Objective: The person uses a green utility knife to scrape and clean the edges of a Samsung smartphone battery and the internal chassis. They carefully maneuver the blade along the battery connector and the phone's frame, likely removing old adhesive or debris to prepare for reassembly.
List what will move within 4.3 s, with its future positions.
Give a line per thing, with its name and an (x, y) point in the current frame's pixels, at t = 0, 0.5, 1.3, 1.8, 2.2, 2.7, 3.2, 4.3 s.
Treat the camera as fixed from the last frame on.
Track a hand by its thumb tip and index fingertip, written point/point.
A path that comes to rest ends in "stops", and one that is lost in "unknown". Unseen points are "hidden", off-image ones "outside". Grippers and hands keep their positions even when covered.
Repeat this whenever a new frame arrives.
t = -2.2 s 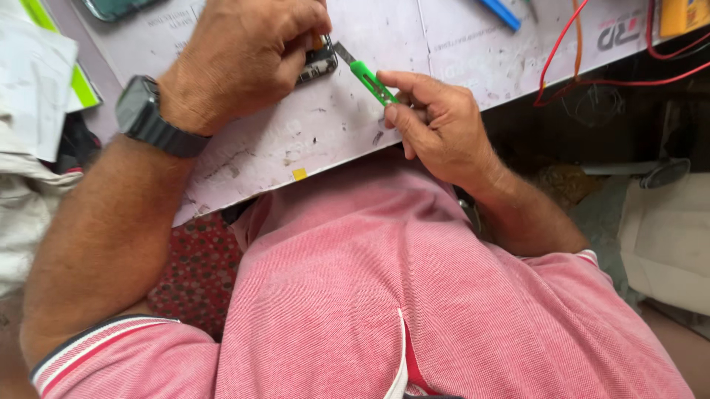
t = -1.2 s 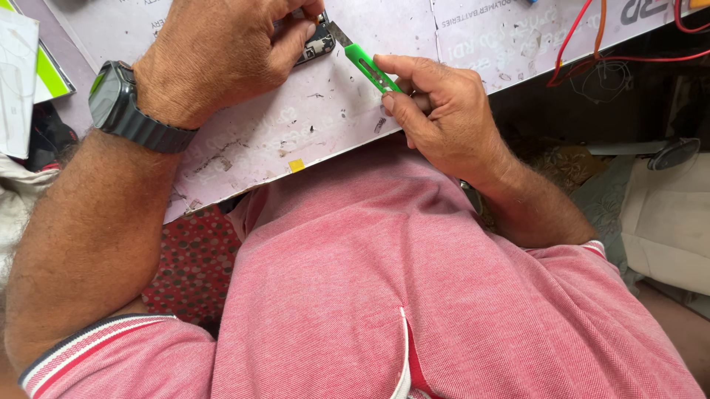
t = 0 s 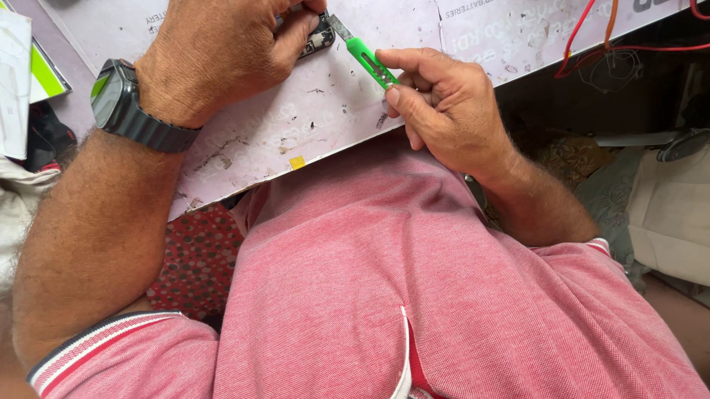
green utility knife: (377, 69) (375, 69) (378, 72) (376, 69) (374, 80) (378, 75) (378, 77) (418, 31)
left hand: (307, 27)/(307, 18) (309, 27)/(309, 17) (304, 27)/(309, 18) (306, 27)/(308, 20) (309, 30)/(312, 22) (323, 27)/(327, 8) (326, 25)/(328, 11) (283, 15)/(285, 13)
right hand: (393, 93)/(379, 59) (393, 90)/(377, 58) (395, 88)/(379, 60) (393, 90)/(378, 61) (389, 94)/(373, 70) (392, 91)/(377, 65) (390, 91)/(375, 68) (425, 43)/(425, 18)

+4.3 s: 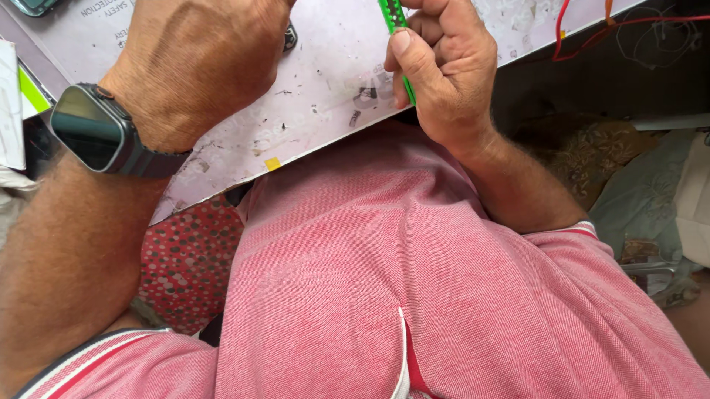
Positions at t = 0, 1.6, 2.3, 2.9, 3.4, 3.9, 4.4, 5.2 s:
green utility knife: (395, 22) (361, 62) (339, 80) (333, 69) (342, 71) (349, 73) (349, 73) (360, 59)
opened smartphone with exposed battery: (290, 38) (290, 38) (286, 31) (290, 22) (294, 25) (296, 24) (299, 24) (293, 30)
right hand: (403, 35)/(401, 9) (384, 88)/(375, 48) (351, 102)/(344, 71) (346, 99)/(341, 65) (359, 90)/(344, 66) (362, 89)/(348, 68) (363, 91)/(348, 70) (376, 81)/(362, 52)

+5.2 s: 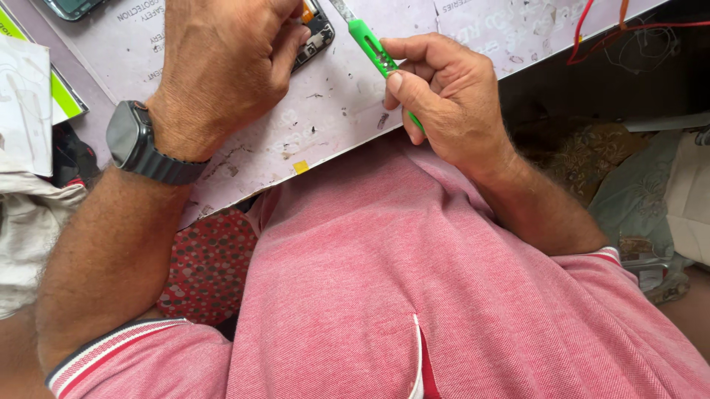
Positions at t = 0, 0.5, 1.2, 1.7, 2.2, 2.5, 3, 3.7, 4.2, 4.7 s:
green utility knife: (378, 57) (379, 62) (380, 60) (364, 66) (360, 65) (360, 63) (363, 61) (365, 65) (360, 70) (369, 63)
opened smartphone with exposed battery: (313, 27) outside outside (302, 17) (309, 16) (310, 12) (312, 19) (312, 24) (311, 24) (317, 19)
left hand: (293, 37)/(290, 21) (307, 12)/outside (307, 10)/outside (285, 16)/(283, 7) (290, 20)/(293, 3) (294, 16)/outside (297, 15)/(306, 11) (296, 23)/(304, 13) stops
right hand: (394, 80)/(380, 49) (395, 80)/(380, 54) (395, 78)/(379, 50) (381, 91)/(367, 62) (378, 89)/(370, 55) (375, 85)/(367, 53) (380, 82)/(366, 58) (383, 86)/(369, 61) (377, 94)/(364, 66) (387, 87)/(374, 56)

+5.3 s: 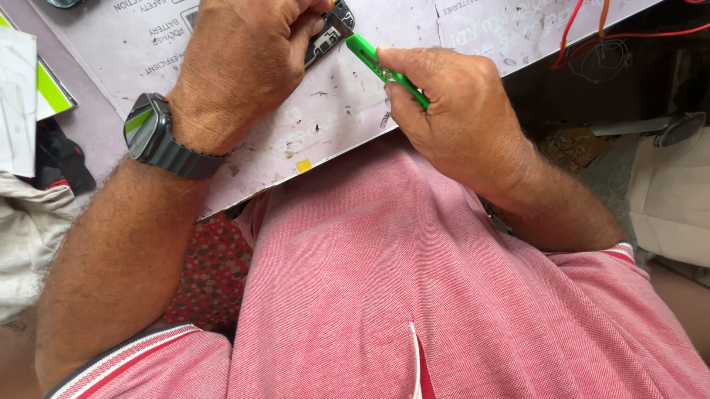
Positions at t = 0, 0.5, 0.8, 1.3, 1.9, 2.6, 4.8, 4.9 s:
opened smartphone with exposed battery: (327, 27) (330, 25) (327, 26) (326, 28) (326, 29) (326, 26) (264, 1) (264, 1)
left hand: (317, 21)/(322, 9) (317, 21)/(320, 12) (318, 22)/(321, 12) (308, 21)/(319, 14) (306, 22)/(317, 15) (299, 31)/(312, 18) unknown
right hand: (390, 86)/(384, 57) (403, 78)/(384, 55) (399, 79)/(380, 59) (396, 87)/(382, 58) (397, 90)/(383, 60) (400, 96)/(385, 66) (398, 85)/(387, 46) (390, 87)/(378, 53)

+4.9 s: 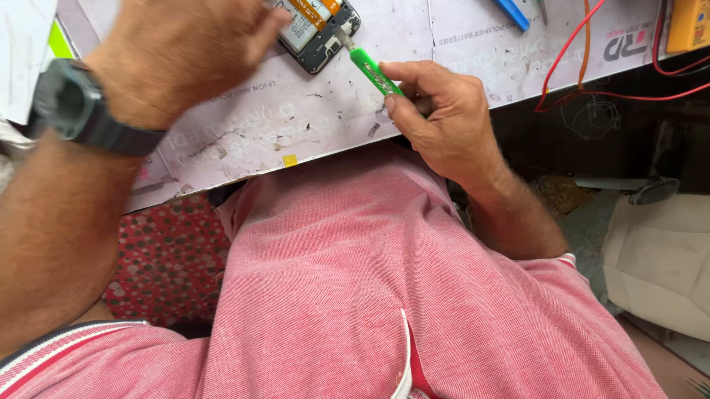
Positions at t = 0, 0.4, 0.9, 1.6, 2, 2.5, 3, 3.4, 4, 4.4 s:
green utility knife: (377, 75) (367, 79) (364, 83) (364, 87) (362, 86) (365, 87) (367, 89) (369, 94) (363, 89) (366, 94)
opened smartphone with exposed battery: (303, 13) (324, 28) outside (329, 26) (331, 29) (335, 37) (338, 39) (339, 39) (343, 34) (351, 31)
right hand: (392, 101)/(385, 71) (381, 99)/(375, 73) (376, 100)/(365, 75) (379, 108)/(368, 84) (378, 107)/(366, 83) (381, 103)/(367, 85) (381, 102)/(366, 86) (383, 99)/(367, 86) (377, 109)/(367, 84) (382, 108)/(366, 91)

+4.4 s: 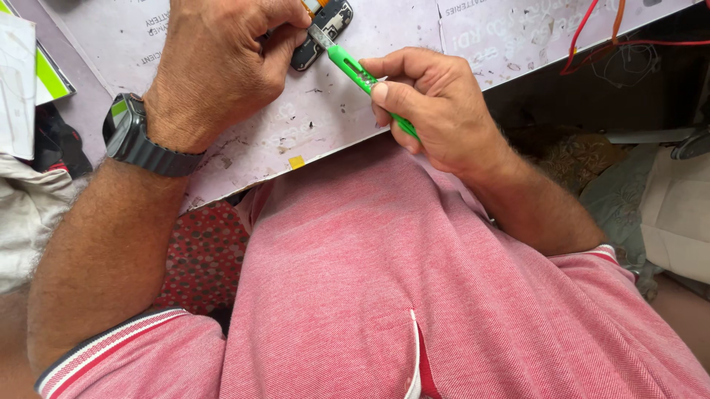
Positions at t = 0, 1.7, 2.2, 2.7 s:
green utility knife: (361, 75) (349, 81) (376, 42) outside
opened smartphone with exposed battery: (317, 18) (278, 54) stops
right hand: (379, 91)/(361, 71) (356, 86)/(372, 63) outside (394, 11)/(412, 1)

